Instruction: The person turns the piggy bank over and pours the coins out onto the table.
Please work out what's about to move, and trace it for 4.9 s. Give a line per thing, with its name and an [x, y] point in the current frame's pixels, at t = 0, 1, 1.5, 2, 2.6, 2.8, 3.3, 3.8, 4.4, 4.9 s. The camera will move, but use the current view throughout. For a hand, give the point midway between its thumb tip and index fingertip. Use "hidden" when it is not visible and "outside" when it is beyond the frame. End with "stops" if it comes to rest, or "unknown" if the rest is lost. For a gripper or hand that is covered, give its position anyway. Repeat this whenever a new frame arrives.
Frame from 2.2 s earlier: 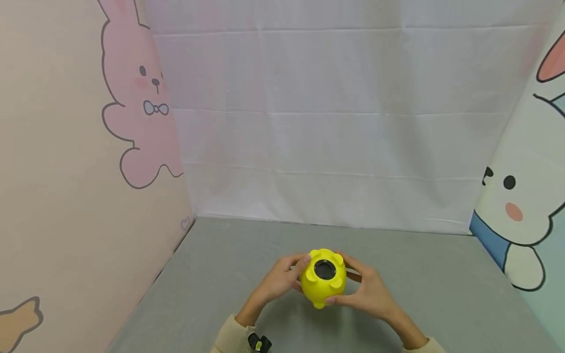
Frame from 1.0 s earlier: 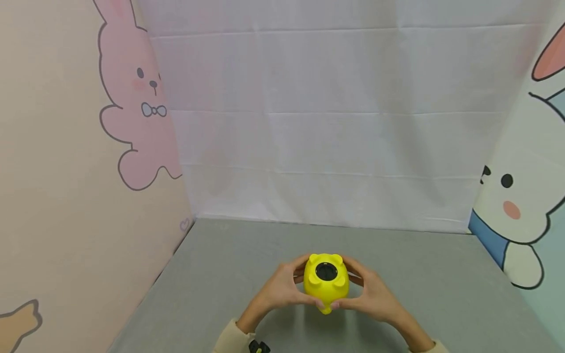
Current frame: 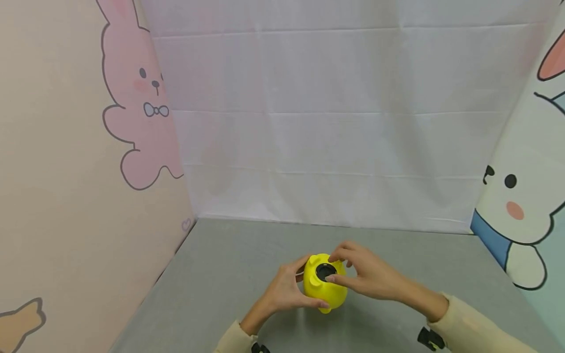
round black plug: [326, 273] [330, 272] [329, 280] [329, 279] [328, 279] [330, 281] [341, 272] [374, 256] [401, 252] [424, 261]
right hand: [326, 274] [332, 277] [329, 280] [331, 281] [332, 280] [335, 280] [344, 274] [377, 258] [402, 256] [427, 263]

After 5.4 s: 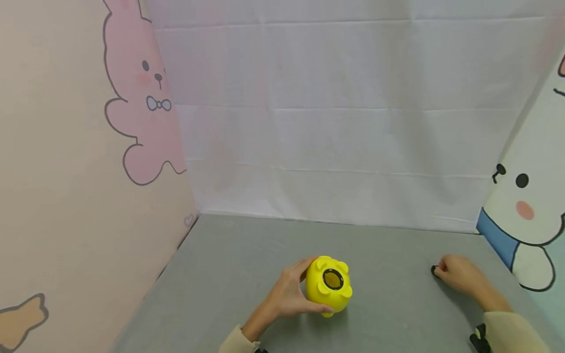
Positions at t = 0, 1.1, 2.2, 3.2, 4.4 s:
left hand: [327, 282] [326, 280] [328, 282] [318, 273] [319, 277]
right hand: [440, 273] [405, 259] [333, 284] [333, 287] [337, 275]

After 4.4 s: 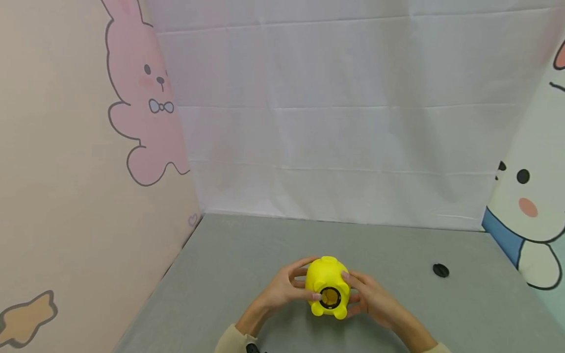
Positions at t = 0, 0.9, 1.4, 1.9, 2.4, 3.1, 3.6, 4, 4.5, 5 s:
yellow piggy bank: [328, 287] [328, 285] [328, 278] [328, 286] [327, 281] [327, 279] [328, 277] [328, 276] [329, 281] [328, 281]

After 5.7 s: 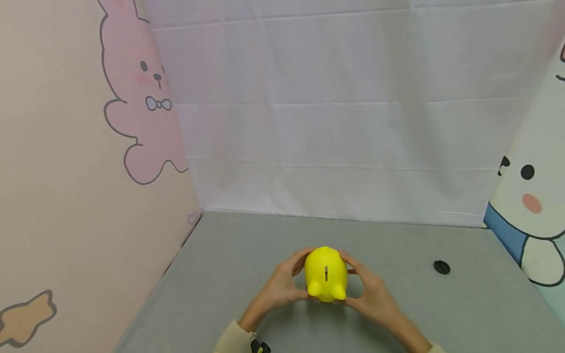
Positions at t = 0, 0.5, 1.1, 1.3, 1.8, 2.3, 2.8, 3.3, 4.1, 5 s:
yellow piggy bank: [326, 275] [327, 276] [329, 277] [329, 277] [327, 280] [327, 273] [329, 276] [329, 283] [329, 286] [326, 272]

